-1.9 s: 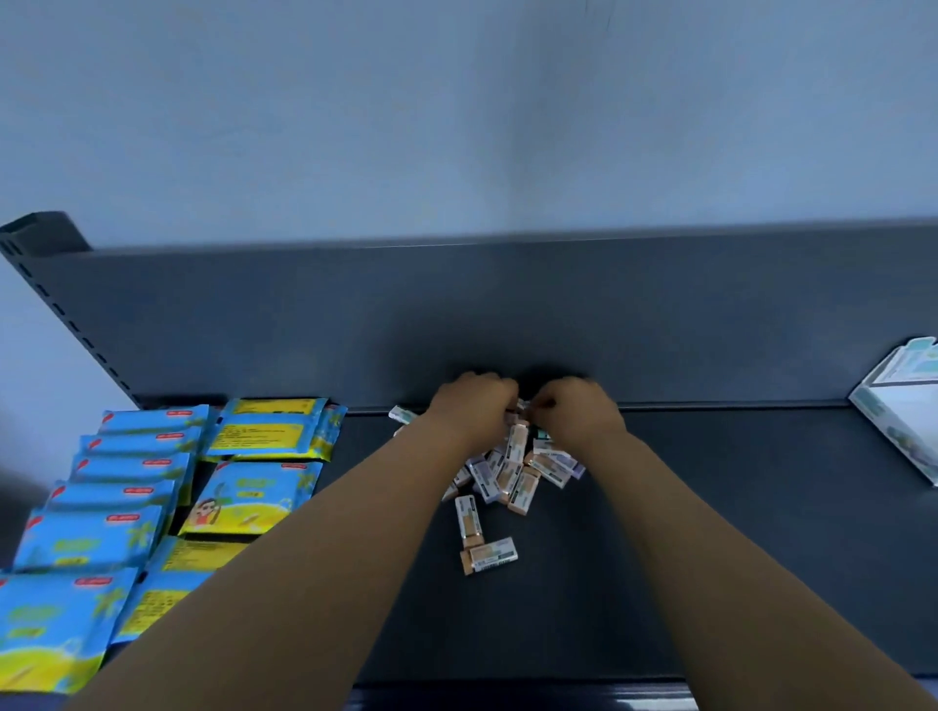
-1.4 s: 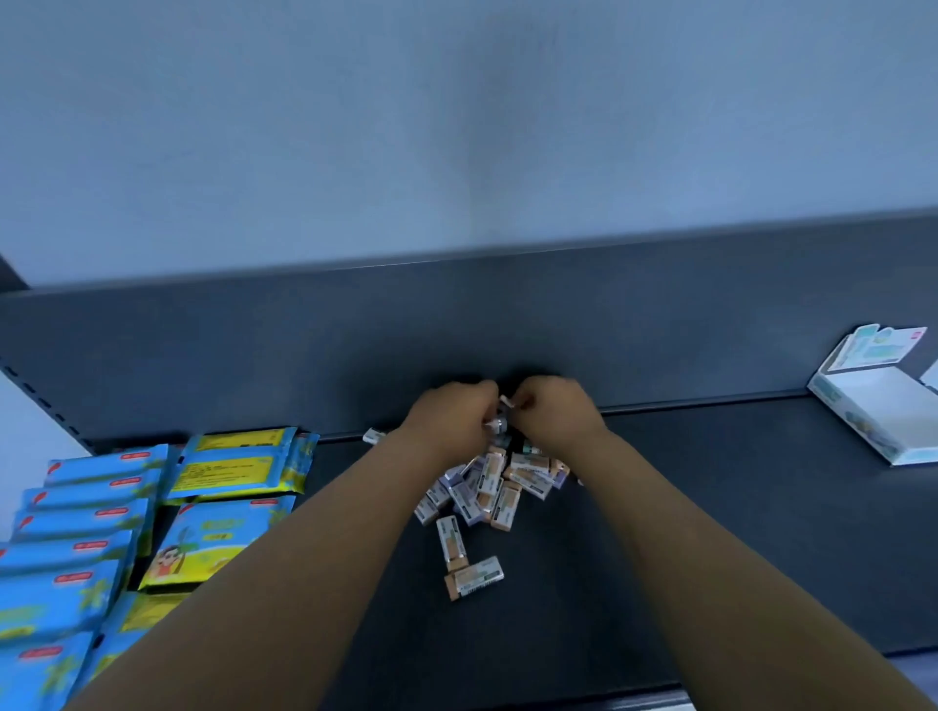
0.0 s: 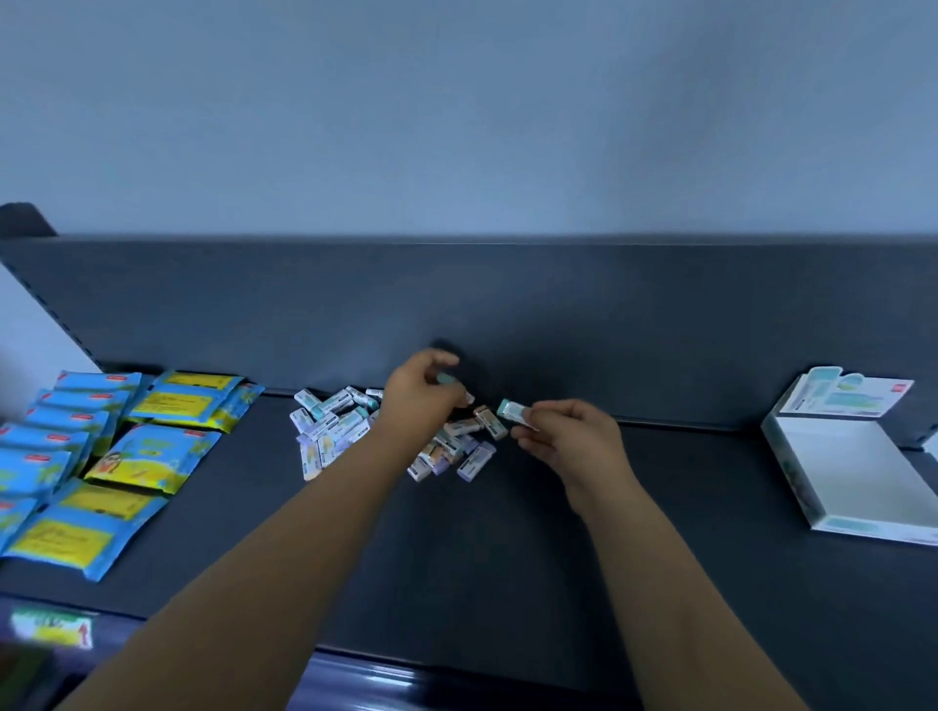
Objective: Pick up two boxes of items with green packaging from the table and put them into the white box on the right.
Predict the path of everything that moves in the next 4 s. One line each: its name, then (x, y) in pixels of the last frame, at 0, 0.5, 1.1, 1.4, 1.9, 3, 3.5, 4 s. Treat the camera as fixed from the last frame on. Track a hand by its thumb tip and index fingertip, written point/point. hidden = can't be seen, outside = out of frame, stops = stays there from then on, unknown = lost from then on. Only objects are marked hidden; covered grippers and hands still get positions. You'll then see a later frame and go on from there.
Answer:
small green-and-white box: (454, 387) (546, 407) (791, 428) (822, 437) hidden hidden hidden (804, 434)
small green-and-white box: (514, 413) (598, 416) (862, 417) (907, 431) (876, 438) hidden hidden (849, 437)
left hand: (459, 396)/(460, 371) (554, 426)/(556, 397) (808, 441)/(819, 413) (841, 447)/(852, 432) (786, 462)/(797, 456) (832, 445)/(822, 450) (820, 441)/(764, 408) (558, 433)/(539, 426)
right hand: (527, 416)/(533, 413) (592, 439)/(604, 417) (873, 435)/(878, 411) (920, 440)/(923, 416) (892, 446)/(880, 420) (855, 434)/(866, 444) (855, 413)/(847, 396) (571, 423)/(586, 407)

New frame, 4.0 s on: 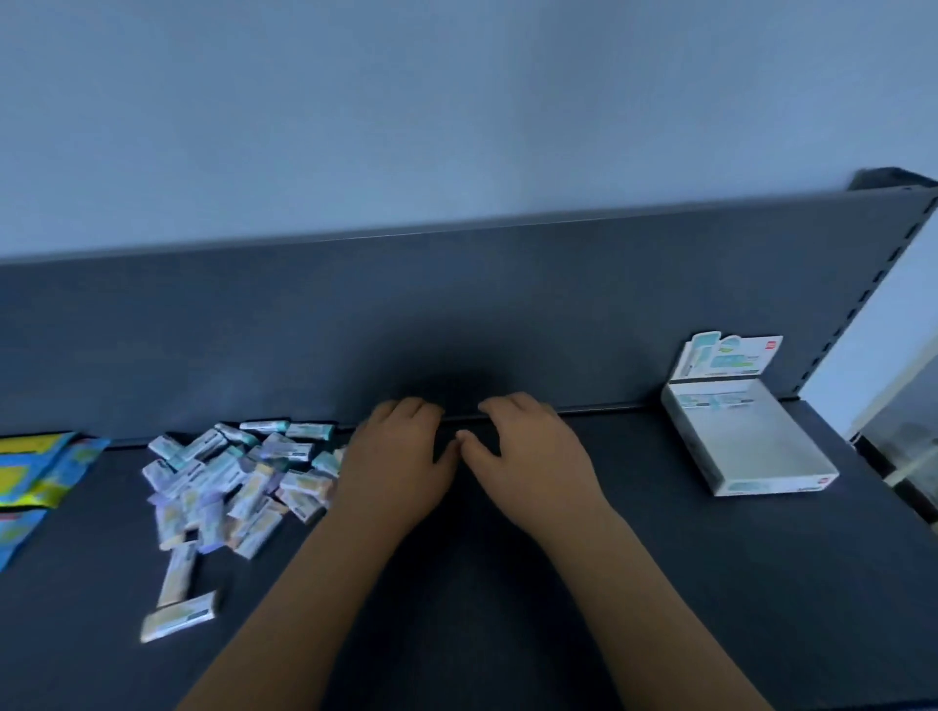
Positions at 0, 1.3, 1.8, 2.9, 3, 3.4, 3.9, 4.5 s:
small green-and-white box: hidden (134, 491) (132, 485) (513, 423) (580, 421) (712, 413) (749, 404) (732, 403)
small green-and-white box: hidden hidden hidden (568, 406) (639, 404) (809, 384) (811, 395) (797, 390)
left hand: (454, 443)/(437, 437) (140, 504)/(153, 478) (161, 487)/(163, 474) (513, 431)/(509, 412) (575, 429)/(568, 412) (695, 424)/(691, 404) (721, 414)/(718, 401) (682, 428)/(684, 422)
right hand: (465, 430)/(483, 409) (170, 464)/(238, 451) (192, 466)/(205, 474) (563, 421)/(559, 406) (623, 419)/(620, 406) (771, 394)/(765, 376) (788, 400)/(773, 385) (775, 396)/(766, 378)

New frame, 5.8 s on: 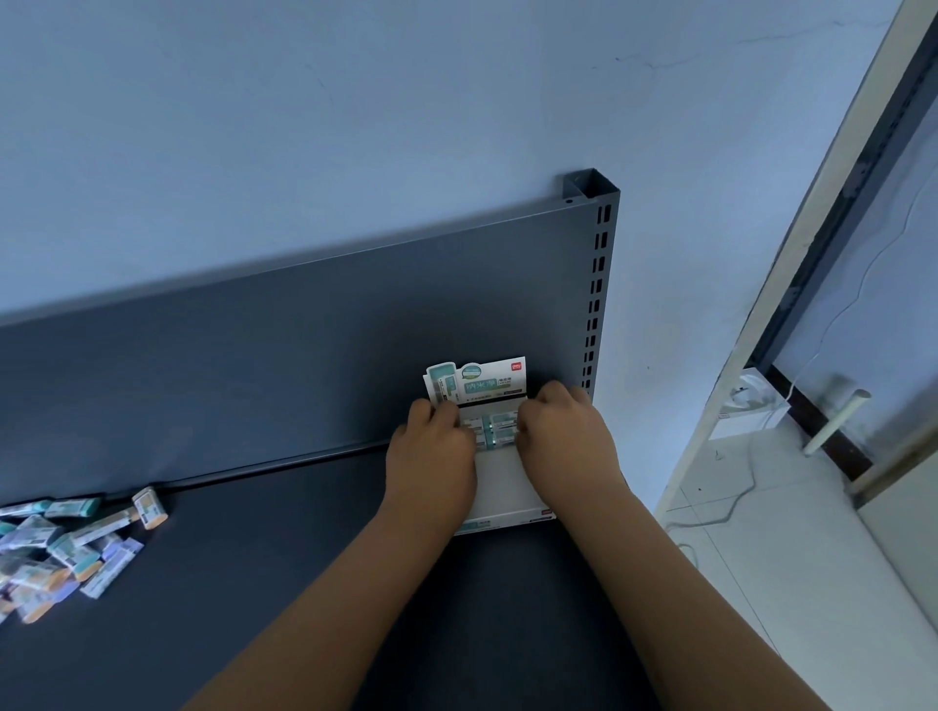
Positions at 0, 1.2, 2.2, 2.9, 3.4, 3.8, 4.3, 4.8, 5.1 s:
small green-and-white box: hidden hidden hidden outside outside outside outside (43, 557) (128, 550)
small green-and-white box: hidden hidden hidden outside outside outside outside (108, 538) (198, 523)
left hand: (457, 460)/(452, 453) (108, 544)/(129, 482) outside outside outside outside outside (45, 570)/(54, 532) (131, 563)/(135, 526)
right hand: (536, 441)/(532, 436) (144, 521)/(188, 486) outside outside outside outside outside (110, 551)/(121, 544) (202, 529)/(217, 530)

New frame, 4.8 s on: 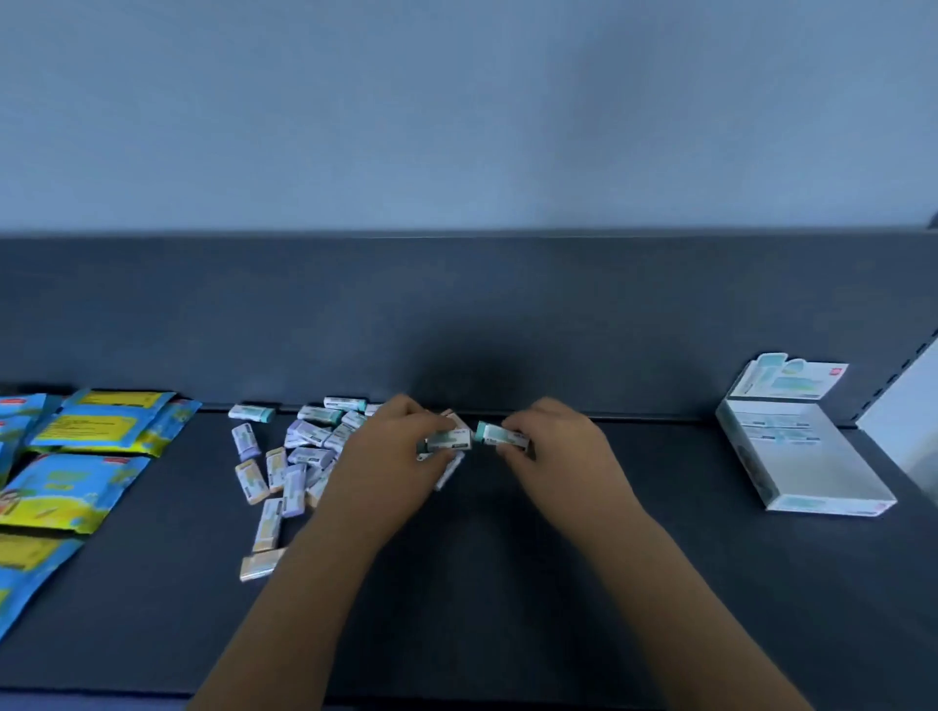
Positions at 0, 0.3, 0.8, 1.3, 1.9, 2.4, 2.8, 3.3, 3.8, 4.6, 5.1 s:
small green-and-white box: (447, 438) (508, 450) (559, 425) (654, 408) (779, 410) (768, 413) (763, 410) (764, 410) (765, 413) (769, 408) (755, 416)
small green-and-white box: (501, 435) (575, 441) (609, 423) (708, 402) (814, 398) (812, 407) (803, 411) (789, 411) stops
left hand: (450, 449)/(454, 420) (514, 462)/(516, 431) (562, 436)/(568, 410) (664, 419)/(673, 397) (785, 410)/(785, 395) (752, 434)/(761, 427) (747, 428)/(756, 423) (748, 431)/(758, 423) (741, 437)/(758, 422) (765, 425)/(759, 420) (741, 448)/(750, 432)
right hand: (505, 446)/(511, 443) (582, 446)/(589, 450) (625, 445)/(633, 445) (721, 409)/(730, 418) (828, 408)/(819, 397) (826, 413)/(817, 405) (818, 419)/(808, 411) (812, 426)/(805, 417) (808, 434)/(806, 425) (816, 435)/(810, 430) (807, 436)/(810, 436)

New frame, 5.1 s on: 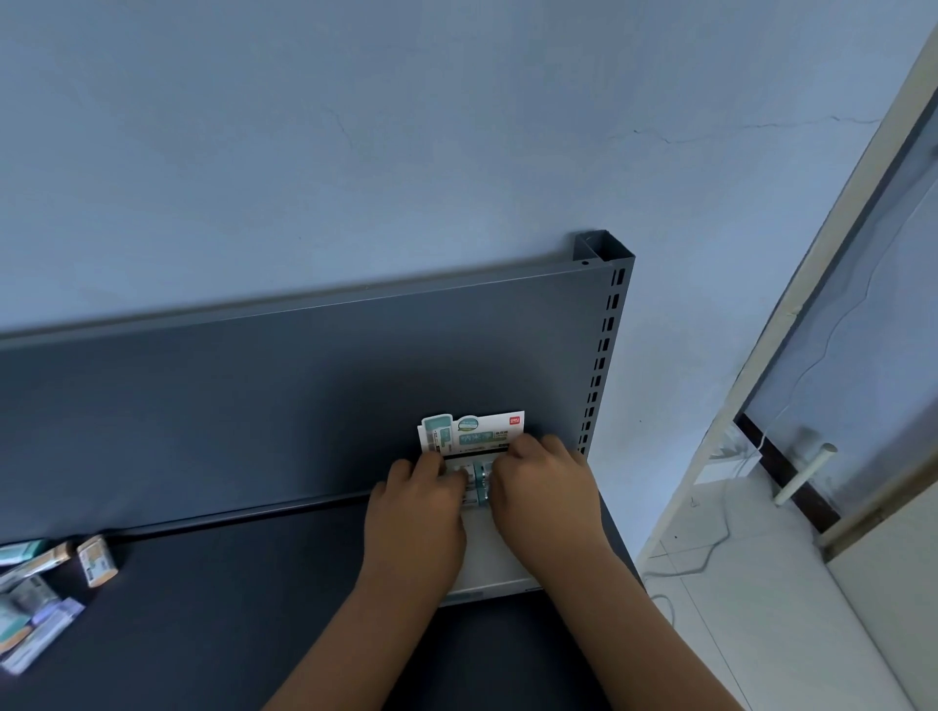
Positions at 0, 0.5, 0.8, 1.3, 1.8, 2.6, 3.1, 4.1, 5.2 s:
small green-and-white box: (466, 475) (447, 479) stops
small green-and-white box: hidden hidden hidden hidden hidden hidden hidden outside (32, 628)
small green-and-white box: hidden hidden hidden hidden hidden outside outside outside (130, 594)
left hand: (439, 522)/(454, 499) (414, 493)/(384, 470) (282, 587)/(272, 544) (171, 673)/(172, 609) (113, 662)/(111, 618) outside outside outside (67, 629)/(105, 580)
right hand: (508, 494)/(509, 495) (456, 488)/(472, 477) (319, 562)/(353, 532) (179, 667)/(234, 592) (87, 702)/(142, 637) outside outside outside (180, 595)/(187, 565)

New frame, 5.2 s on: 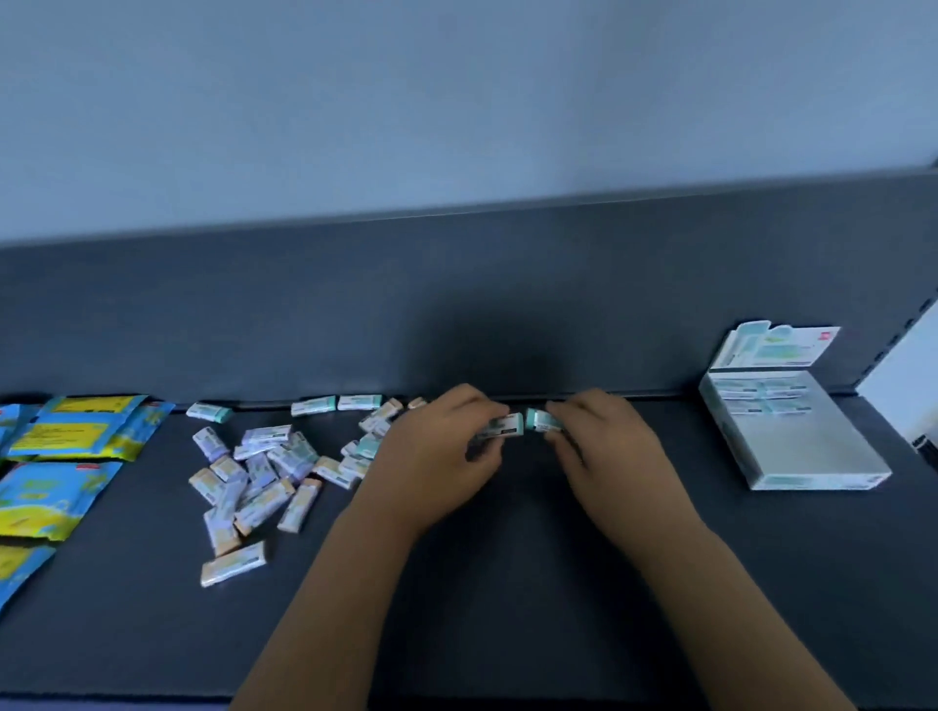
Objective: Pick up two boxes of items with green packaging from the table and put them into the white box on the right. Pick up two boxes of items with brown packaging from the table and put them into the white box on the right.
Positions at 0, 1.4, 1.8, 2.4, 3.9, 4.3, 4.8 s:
small green-and-white box: (501, 427) (774, 395) (761, 397) (756, 392) (749, 398) stops
small green-and-white box: (544, 421) (812, 397) (827, 395) (785, 390) (794, 398) stops
left hand: (492, 441)/(504, 412) (774, 408)/(771, 381) (741, 411)/(741, 404) (728, 409)/(734, 404) (676, 448)/(637, 395) (637, 451)/(602, 410) (497, 456)/(480, 418)
right hand: (558, 434)/(554, 414) (827, 420)/(827, 400) (832, 411)/(829, 396) (800, 405)/(788, 389) (702, 417)/(688, 395) (685, 434)/(676, 414) (509, 447)/(521, 420)

